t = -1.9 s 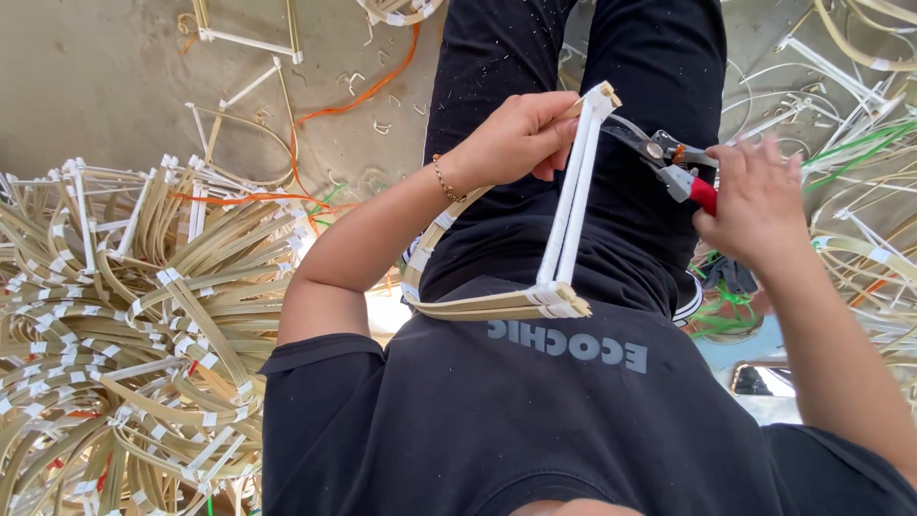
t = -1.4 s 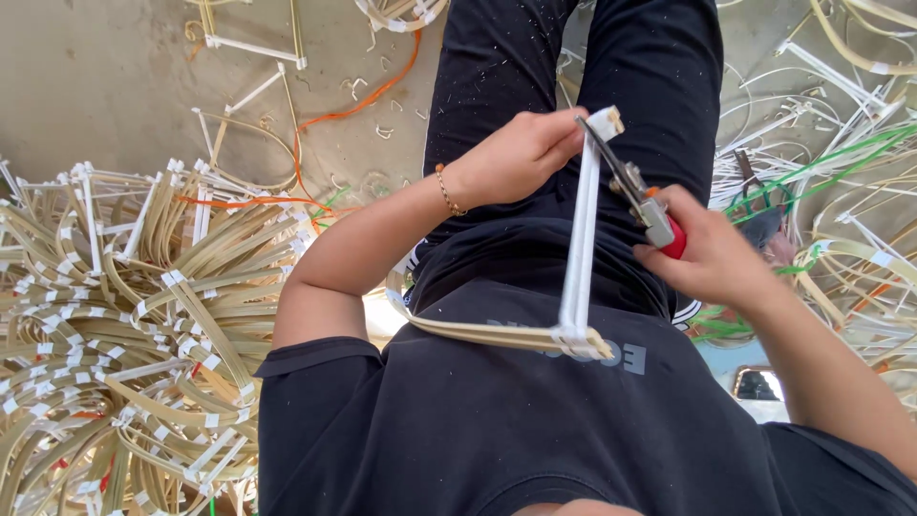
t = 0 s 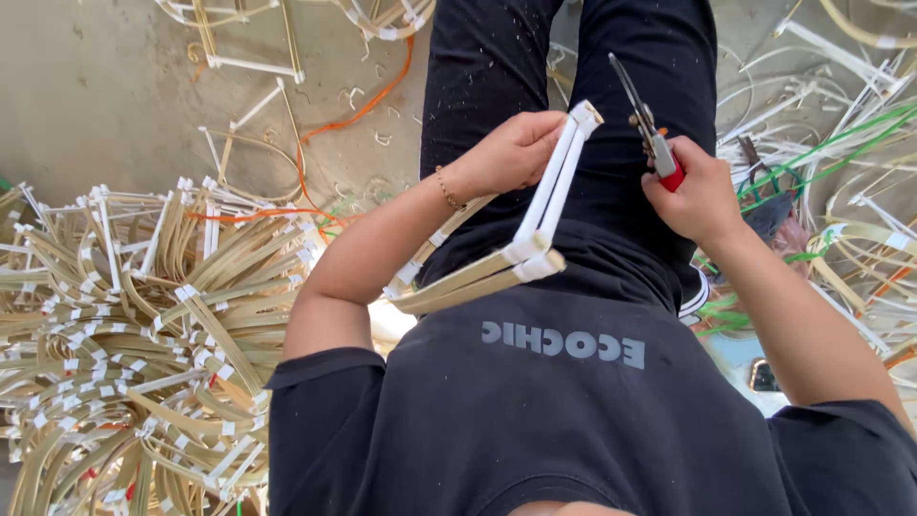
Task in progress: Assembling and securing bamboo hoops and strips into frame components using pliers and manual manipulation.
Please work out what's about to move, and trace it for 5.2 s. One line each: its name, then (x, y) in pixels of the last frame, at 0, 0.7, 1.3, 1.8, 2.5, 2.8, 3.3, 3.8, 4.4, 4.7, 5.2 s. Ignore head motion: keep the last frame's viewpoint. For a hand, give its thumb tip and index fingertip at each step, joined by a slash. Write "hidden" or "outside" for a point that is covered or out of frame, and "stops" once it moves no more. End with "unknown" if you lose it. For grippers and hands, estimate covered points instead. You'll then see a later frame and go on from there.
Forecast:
red-handled pruning shears: (653, 140) (617, 207) stops
bamboo hoop frame bunch with white crossbars: (509, 229) (651, 92) (704, 69) (763, 106) (747, 77) (682, 109) (688, 118) (603, 152) hidden hidden hidden
right hand: (649, 174)/(656, 152) (717, 93)/(740, 48) (710, 96)/(742, 35) (700, 94)/(732, 20) (686, 105)/(683, 84) outside outside/(894, 57) (809, 56)/(764, 75) (729, 70)/(728, 52) (665, 89)/(670, 60) (731, 14)/outside

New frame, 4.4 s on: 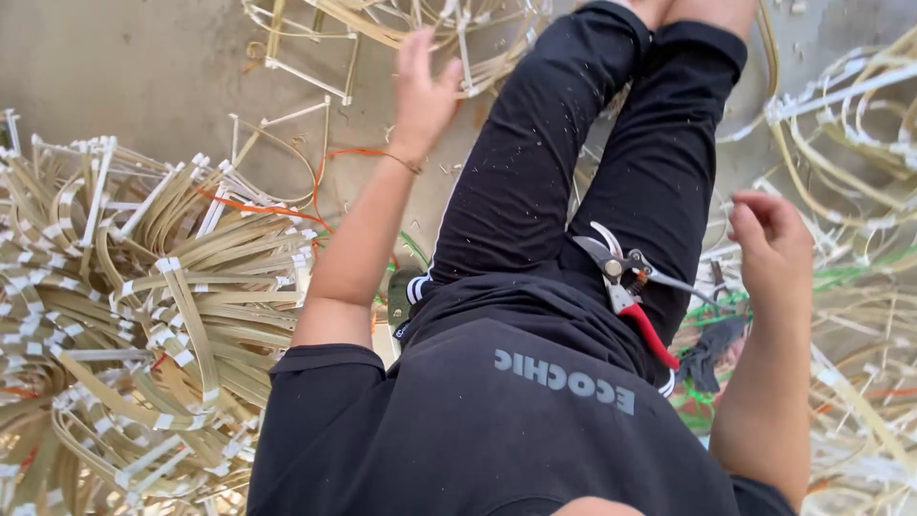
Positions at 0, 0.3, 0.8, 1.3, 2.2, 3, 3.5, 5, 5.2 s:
red-handled pruning shears: (628, 290) (628, 290) (628, 290) (628, 290) (628, 290) (628, 290) (628, 290) (661, 253) (657, 255)
bamboo hoop frame bunch with white crossbars: hidden hidden (779, 94) (779, 94) (815, 74) (665, 111) (601, 172) (552, 263) (558, 266)
left hand: (454, 62)/(425, 27) (565, 108)/(561, 51) (567, 97)/(560, 47) (571, 98)/(566, 51) (613, 100)/(622, 61) (562, 84)/(574, 81) (580, 56)/(590, 68) (606, 185)/(634, 173) (613, 192)/(639, 185)
right hand: (738, 212)/(738, 199) (687, 210)/(693, 191) (729, 177)/(752, 158) (667, 194)/(683, 168) (821, 198)/(775, 206) (729, 188)/(683, 202) (600, 270)/(584, 270) (641, 320)/(664, 244) (638, 320)/(663, 239)

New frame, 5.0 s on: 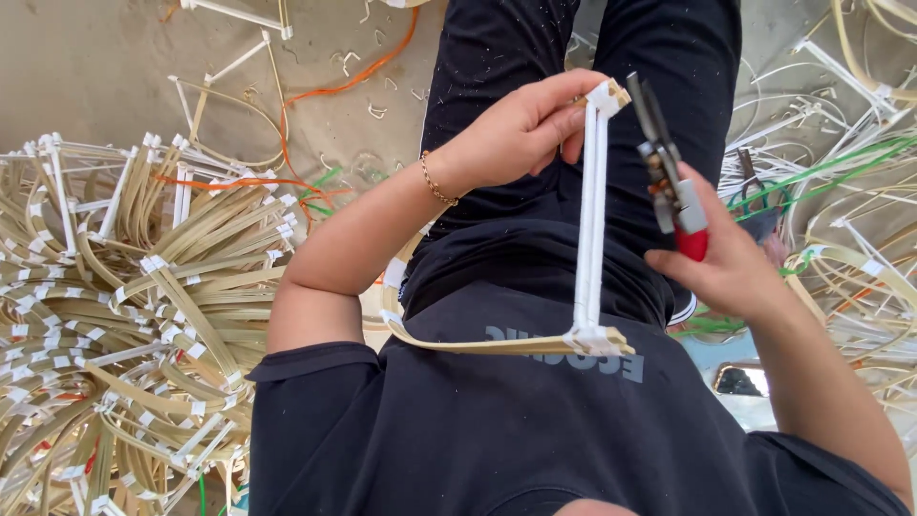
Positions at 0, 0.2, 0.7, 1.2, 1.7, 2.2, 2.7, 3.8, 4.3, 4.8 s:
red-handled pruning shears: (668, 175) (663, 179) (649, 169) (716, 101) (685, 86) (663, 179) (648, 204) (622, 202) (595, 189) (595, 189)
bamboo hoop frame bunch with white crossbars: (523, 251) (531, 254) (532, 244) (537, 125) (537, 183) (505, 252) (519, 270) (520, 130) (652, 105) outside
left hand: (585, 112)/(620, 88) (596, 119)/(629, 101) (595, 120)/(616, 110) outside/(470, 2) (577, 78)/(598, 71) (573, 125)/(604, 102) (581, 149)/(608, 129) (503, 22)/(506, 46) (546, 40)/(546, 41) (552, 26)/outside
right hand: (651, 260)/(670, 164) (647, 260)/(669, 160) (634, 225)/(639, 174) (663, 154)/(683, 96) (623, 177)/(626, 102) (649, 256)/(665, 157) (655, 258)/(670, 172) (629, 256)/(643, 176) (712, 130)/(729, 121) (784, 208)/(788, 215)

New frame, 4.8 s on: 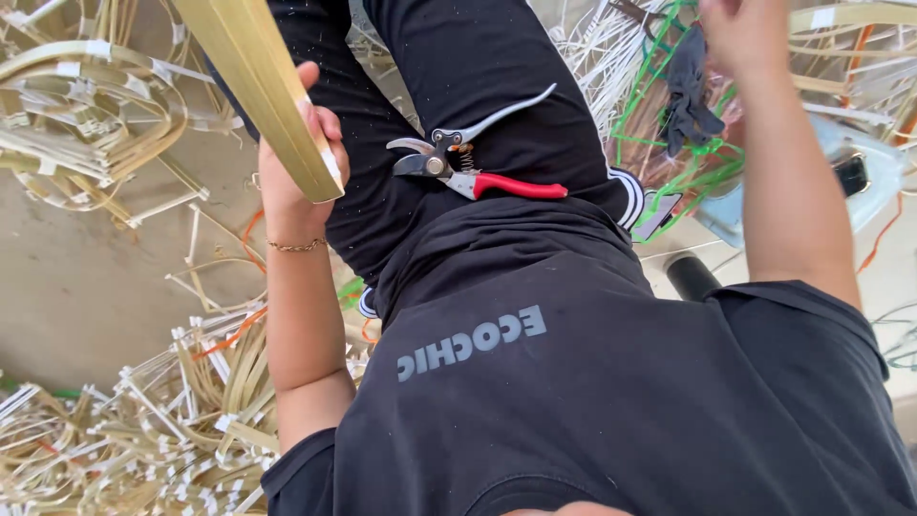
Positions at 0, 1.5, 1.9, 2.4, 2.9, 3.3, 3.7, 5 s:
bamboo hoop frame bunch with white crossbars: (272, 79) (339, 68) (365, 42) (340, 85) (339, 78) (337, 92) (300, 118) (380, 29)
grey work glove with red cuff: (691, 93) (315, 32) (303, 108) (297, 73) outside (317, 24) (328, 107) (310, 122)
left hand: (307, 106)/(304, 70) (348, 138)/(338, 89) (365, 137)/(367, 100) (349, 142)/(341, 100) (350, 149)/(345, 106) (346, 144)/(335, 96) (254, 185)/(203, 161) (359, 149)/(353, 96)
right hand: (701, 11)/(714, 11) outside (328, 104)/(300, 21) (328, 56)/(310, 2) (338, 12)/outside (324, 63)/(323, 21) (344, 84)/(336, 83) (318, 65)/(323, 40)

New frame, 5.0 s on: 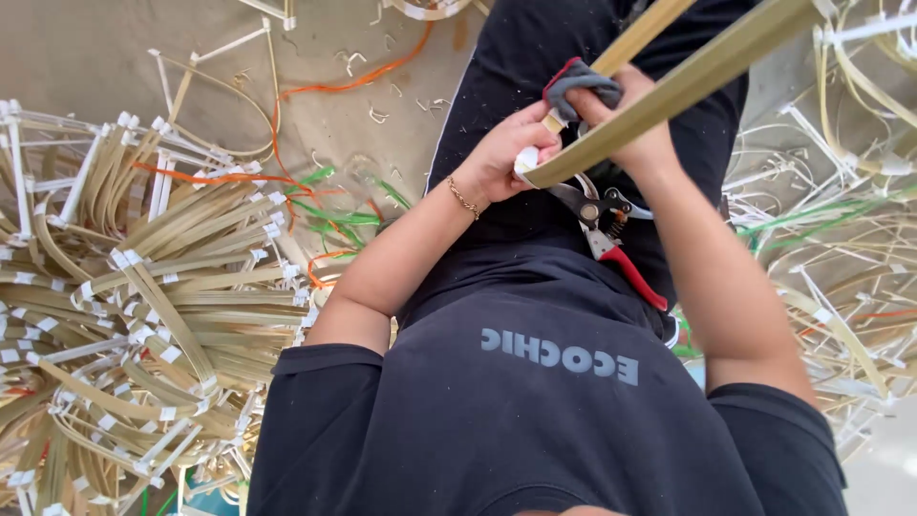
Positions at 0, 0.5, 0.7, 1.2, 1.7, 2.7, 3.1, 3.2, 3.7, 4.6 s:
bamboo hoop frame bunch with white crossbars: (666, 79) (661, 81) (662, 94) (541, 90) (564, 129) (649, 115) hidden hidden hidden hidden
bamboo hoop frame bunch with white crossbars: hidden hidden hidden hidden hidden hidden hidden hidden (852, 118) (643, 150)
grey work glove with red cuff: (580, 89) (589, 71) (592, 62) (624, 34) (593, 31) (705, 212) (733, 259) stops
left hand: (552, 132)/(579, 92) (564, 113)/(590, 83) (564, 115)/(589, 84) (568, 94)/(587, 75) (567, 100)/(584, 72) (518, 93)/(520, 64) (490, 83)/(458, 5) (506, 99)/(471, 19) (531, 83)/(504, 3) (561, 23)/(576, 53)
right hand: (613, 55)/(628, 42) (604, 62)/(614, 41) (586, 62)/(594, 45) (625, 20)/(629, 16) (647, 52)/(656, 17) (749, 138)/(726, 117) (824, 132)/(848, 120) (899, 124)/(915, 123) outside/(898, 147) (609, 287)/(610, 270)

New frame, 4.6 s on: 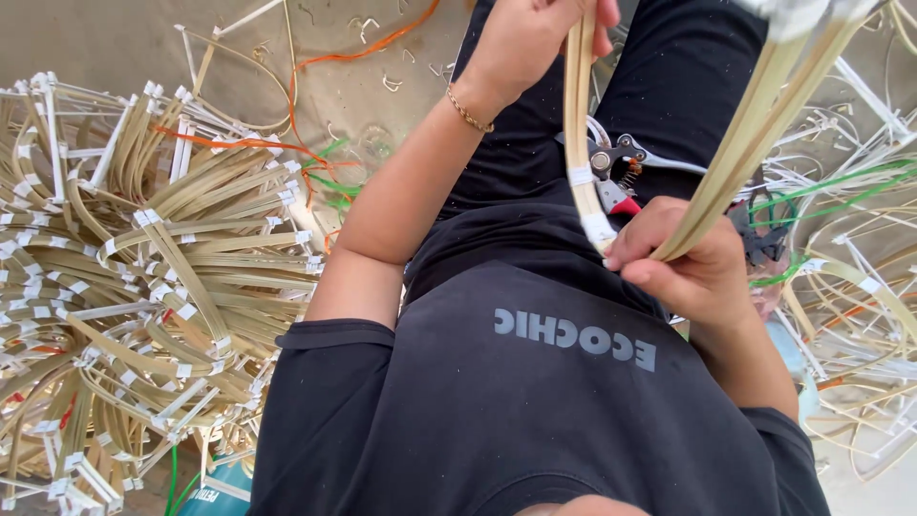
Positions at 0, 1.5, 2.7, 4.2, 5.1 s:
red-handled pruning shears: (613, 179) (613, 179) (676, 209) (724, 159) (776, 146)
bamboo hoop frame bunch with white crossbars: (673, 122) (531, 231) (530, 266) (542, 146) (552, 226)
left hand: outside/(604, 17) (618, 96)/(656, 78) (625, 162)/(654, 157) (591, 53)/(608, 40) (643, 116)/(627, 142)
right hand: (629, 269)/(631, 251) (650, 248)/(724, 174) (663, 269)/(690, 184) (682, 206)/(690, 171) (710, 214)/(738, 140)

